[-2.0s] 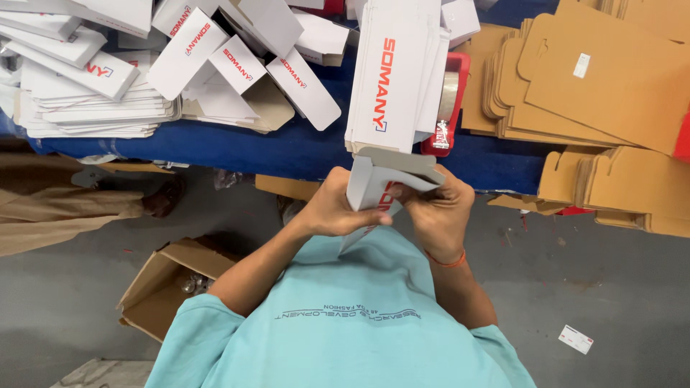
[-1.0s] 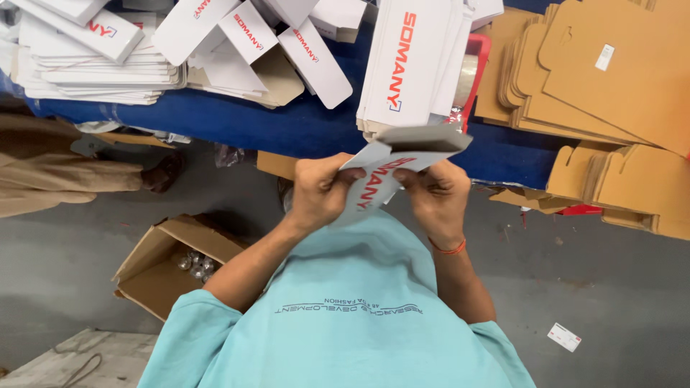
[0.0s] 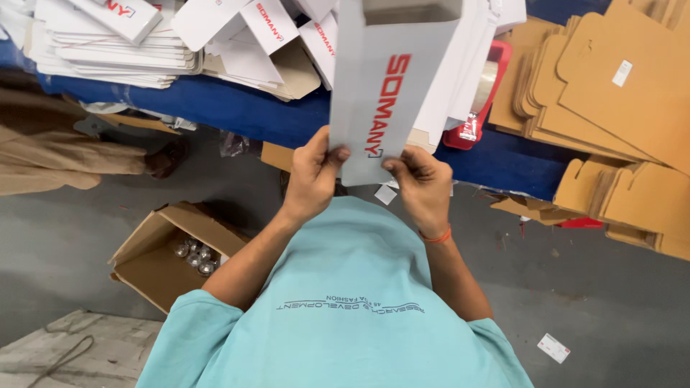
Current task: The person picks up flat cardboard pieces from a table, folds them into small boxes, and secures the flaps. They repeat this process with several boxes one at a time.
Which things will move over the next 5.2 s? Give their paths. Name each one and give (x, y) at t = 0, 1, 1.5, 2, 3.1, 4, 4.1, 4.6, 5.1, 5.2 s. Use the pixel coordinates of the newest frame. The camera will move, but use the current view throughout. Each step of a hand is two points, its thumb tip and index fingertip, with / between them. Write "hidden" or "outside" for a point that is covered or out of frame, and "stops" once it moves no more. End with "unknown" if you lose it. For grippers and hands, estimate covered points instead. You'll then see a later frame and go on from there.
white SOMANY cardboard box: (386, 95) (318, 84) (305, 78) (284, 85) (243, 88) (310, 117) (319, 123) (337, 138) (352, 148) (356, 146)
left hand: (344, 148)/(349, 137) (277, 79)/(311, 71) (289, 80)/(300, 65) (312, 110)/(261, 38) (284, 121)/(253, 38) (326, 147)/(311, 59) (333, 151)/(322, 68) (361, 164)/(330, 91) (368, 172)/(339, 92) (368, 172)/(347, 90)
right hand: (385, 162)/(382, 154) (361, 83)/(327, 62) (331, 82)/(319, 59) (323, 97)/(322, 71) (293, 105)/(277, 64) (351, 141)/(352, 113) (363, 147)/(361, 122) (368, 163)/(363, 133) (376, 168)/(383, 130) (387, 168)/(389, 133)

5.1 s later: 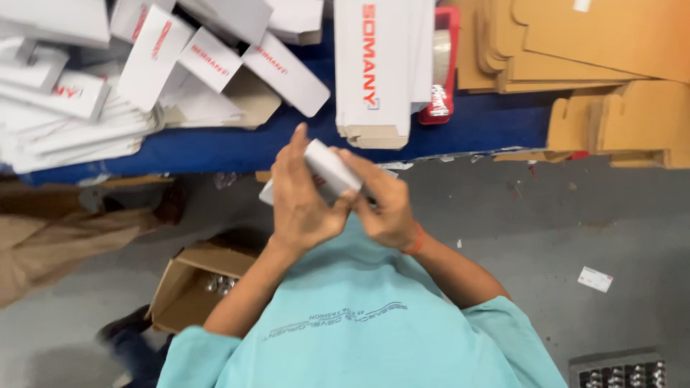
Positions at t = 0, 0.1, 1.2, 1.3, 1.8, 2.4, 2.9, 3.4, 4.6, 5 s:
white SOMANY cardboard box: (321, 175) (324, 172) (344, 179) (340, 179) (333, 177) (345, 173) (344, 169) (326, 159) outside outside
left hand: (345, 191)/(294, 129) (345, 190)/(300, 125) (331, 182)/(340, 159) (326, 180)/(334, 163) (325, 179)/(325, 163) (334, 175)/(333, 158) (335, 179)/(334, 158) (310, 176)/(314, 146) outside (51, 97)/outside
right hand: (348, 188)/(343, 152) (357, 186)/(349, 154) (398, 161)/(390, 147) (444, 122)/(444, 113) (442, 99)/(444, 103) (425, 138)/(420, 137) (360, 165)/(377, 142) (333, 168)/(348, 141) (298, 229)/(301, 226) (303, 250)/(308, 247)

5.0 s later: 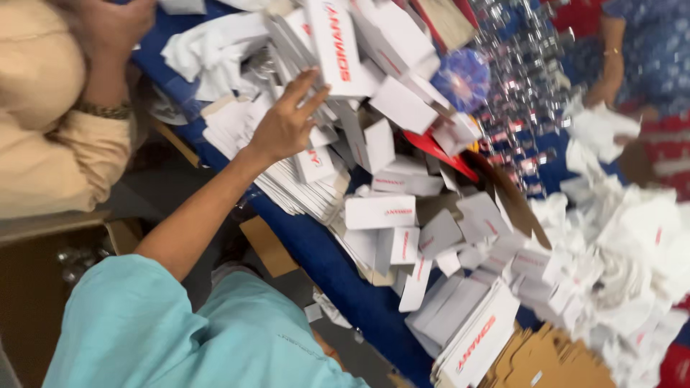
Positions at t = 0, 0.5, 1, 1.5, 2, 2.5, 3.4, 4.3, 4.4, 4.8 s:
white SOMANY cardboard box: (478, 339) (478, 339) (478, 339) (484, 345) (509, 357) (490, 366) (453, 343) (424, 343) (433, 343) (448, 337)
left hand: (319, 124)/(331, 92) (362, 173)/(379, 151) (460, 347)/(464, 313) (449, 335)/(453, 314) (463, 338)/(466, 330) (468, 371)/(479, 331) (407, 368)/(446, 328) (423, 330)/(430, 319) (422, 334)/(426, 325) (411, 326)/(423, 316)
right hand: (292, 336)/(295, 336) (312, 350)/(316, 350) (335, 383)/(338, 381) (355, 378)/(359, 376) outside (442, 384)/(486, 369) (443, 365)/(476, 353) (439, 326)/(445, 318) (431, 322)/(434, 315) (446, 326)/(450, 322)

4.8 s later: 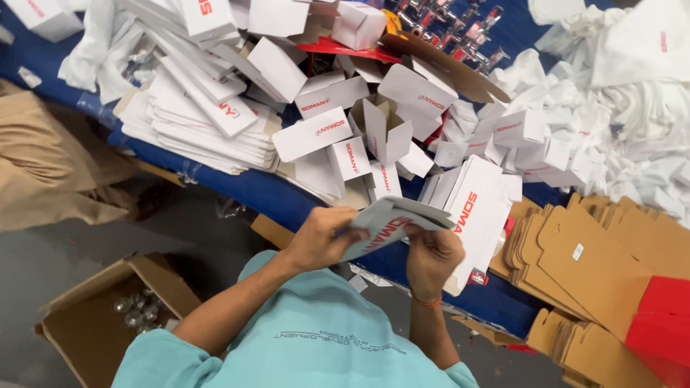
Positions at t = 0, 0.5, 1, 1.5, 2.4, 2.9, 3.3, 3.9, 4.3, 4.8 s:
white SOMANY cardboard box: (390, 226) (389, 214) (384, 185) (469, 226) (570, 274) (572, 259) (562, 257) (539, 240) (532, 231) (523, 221)
left hand: (365, 237)/(371, 222) (348, 223)/(356, 214) (342, 209)/(350, 200) (435, 229)/(443, 196) (558, 258)/(573, 259) (577, 248)/(587, 245) (562, 240)/(585, 237) (568, 240)/(589, 229) (563, 239)/(576, 235) (498, 221)/(519, 214)
right hand: (411, 224)/(412, 218) (390, 223)/(389, 225) (370, 229)/(366, 220) (478, 259)/(493, 218) (582, 285)/(566, 260) (588, 264)/(598, 262) (585, 260)/(594, 254) (579, 256)/(582, 246) (593, 235)/(606, 227) (582, 248)/(605, 236)

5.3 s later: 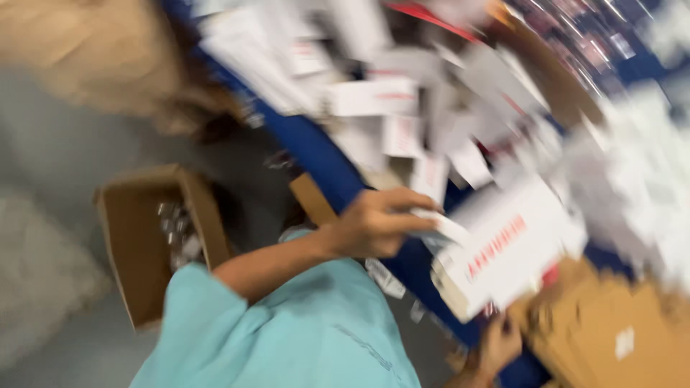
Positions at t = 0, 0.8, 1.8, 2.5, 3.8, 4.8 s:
white SOMANY cardboard box: (437, 230) (453, 236) (415, 213) (415, 224) outside outside
white SOMANY cardboard box: (498, 246) (498, 246) (498, 246) (498, 246) (524, 274) (540, 308)
left hand: (405, 220)/(434, 220) (429, 242)/(445, 236) (409, 204)/(416, 198) (393, 212)/(412, 194) outside (421, 217)/(442, 216)
right hand: (500, 308)/(499, 302) (442, 293)/(438, 289) (428, 213)/(453, 204) (414, 221)/(438, 209) (487, 282)/(538, 311) (524, 329)/(539, 345)

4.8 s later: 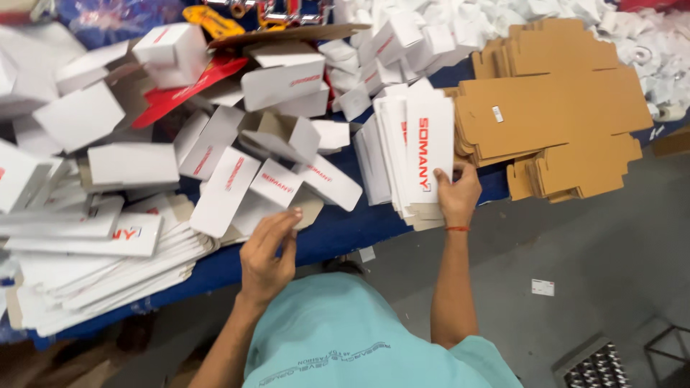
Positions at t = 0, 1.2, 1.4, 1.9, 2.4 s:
white SOMANY cardboard box: (427, 151) (461, 217) (456, 216) (485, 230) (353, 148)
left hand: (291, 228)/(298, 214) (469, 242)/(477, 229) (463, 247)/(476, 230) (499, 273)/(487, 209) (371, 157)/(363, 119)
right hand: (437, 171)/(453, 167) (488, 212)/(511, 197) (484, 226)/(501, 206) (508, 233)/(521, 228) (478, 220)/(500, 194)

